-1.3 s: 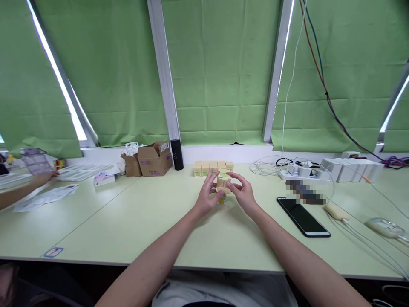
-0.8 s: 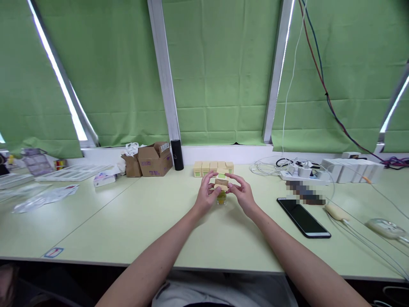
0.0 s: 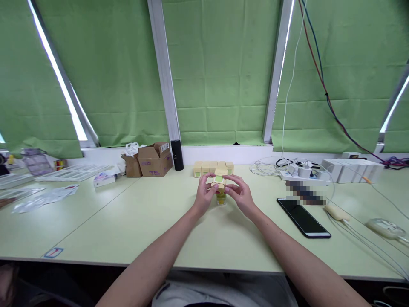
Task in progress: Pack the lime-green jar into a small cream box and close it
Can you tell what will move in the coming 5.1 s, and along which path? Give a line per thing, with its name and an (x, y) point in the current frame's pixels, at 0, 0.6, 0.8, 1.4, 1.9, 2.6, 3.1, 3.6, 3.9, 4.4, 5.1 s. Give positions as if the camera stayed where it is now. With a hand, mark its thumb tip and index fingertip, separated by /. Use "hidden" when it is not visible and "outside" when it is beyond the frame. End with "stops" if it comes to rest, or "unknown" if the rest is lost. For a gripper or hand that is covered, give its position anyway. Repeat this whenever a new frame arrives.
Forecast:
small cream cardboard box: (219, 182) (219, 182) (219, 182) (220, 181) (220, 180) (216, 175) (208, 176) (210, 186) (215, 193) (216, 194) (218, 196)
lime-green jar: (220, 199) (220, 199) (220, 199) (220, 199) (220, 199) (220, 199) (220, 199) (225, 196) (228, 195) (228, 194) (234, 181)
left hand: (219, 184)/(215, 177) (220, 183)/(215, 178) (220, 183)/(215, 178) (221, 183)/(215, 180) (215, 182)/(217, 176) (218, 183)/(209, 173) (210, 177)/(205, 175) (211, 186)/(206, 179) (215, 194)/(212, 184) (212, 185)/(210, 184) (213, 187)/(214, 180)
right hand: (225, 188)/(224, 178) (223, 189)/(223, 178) (223, 188)/(224, 178) (224, 186)/(223, 178) (225, 185)/(224, 175) (222, 193)/(222, 172) (223, 194)/(219, 178) (229, 199)/(224, 191) (232, 197)/(230, 189) (232, 197)/(230, 190) (234, 184)/(236, 178)

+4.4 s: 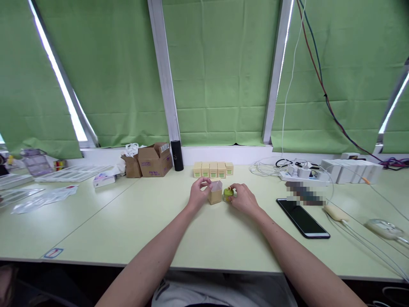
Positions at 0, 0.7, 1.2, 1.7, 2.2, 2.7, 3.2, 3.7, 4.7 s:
small cream cardboard box: (215, 194) (217, 197) (224, 201) stops
lime-green jar: (228, 194) (234, 181) (227, 179) (229, 182) (226, 186) (225, 191) (223, 193) stops
left hand: (212, 185)/(210, 185) (213, 187)/(214, 181) (218, 191)/(221, 184) (213, 194)/(220, 184) stops
right hand: (231, 198)/(230, 190) (234, 184)/(236, 178) (229, 185)/(230, 175) (231, 185)/(232, 175) (229, 191)/(228, 182) (228, 196)/(226, 189) (227, 191)/(225, 192) (225, 192)/(224, 195) (236, 184)/(232, 184)

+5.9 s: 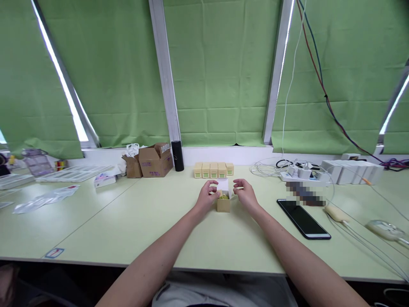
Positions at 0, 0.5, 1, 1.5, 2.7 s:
right hand: (235, 190)/(233, 183) (233, 192)/(231, 183) (227, 191)/(229, 184) (225, 192)/(228, 185) (230, 188)/(229, 187)

